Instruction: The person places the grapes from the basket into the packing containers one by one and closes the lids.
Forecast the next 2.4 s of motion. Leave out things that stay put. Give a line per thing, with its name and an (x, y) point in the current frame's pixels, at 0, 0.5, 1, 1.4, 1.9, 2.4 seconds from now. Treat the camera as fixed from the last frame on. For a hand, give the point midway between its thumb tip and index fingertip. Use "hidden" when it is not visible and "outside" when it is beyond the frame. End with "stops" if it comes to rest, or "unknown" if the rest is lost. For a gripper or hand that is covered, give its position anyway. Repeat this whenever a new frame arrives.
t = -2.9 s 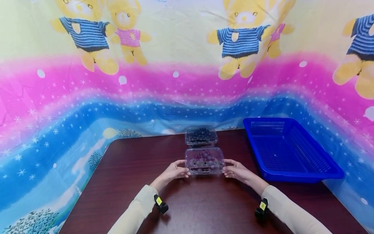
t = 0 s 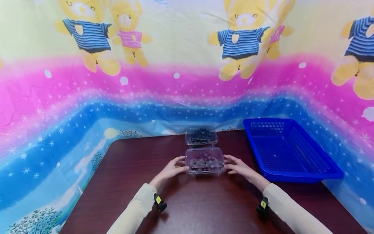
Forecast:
right hand: (226, 161) (225, 159) (219, 165) (219, 164) (220, 162) unknown

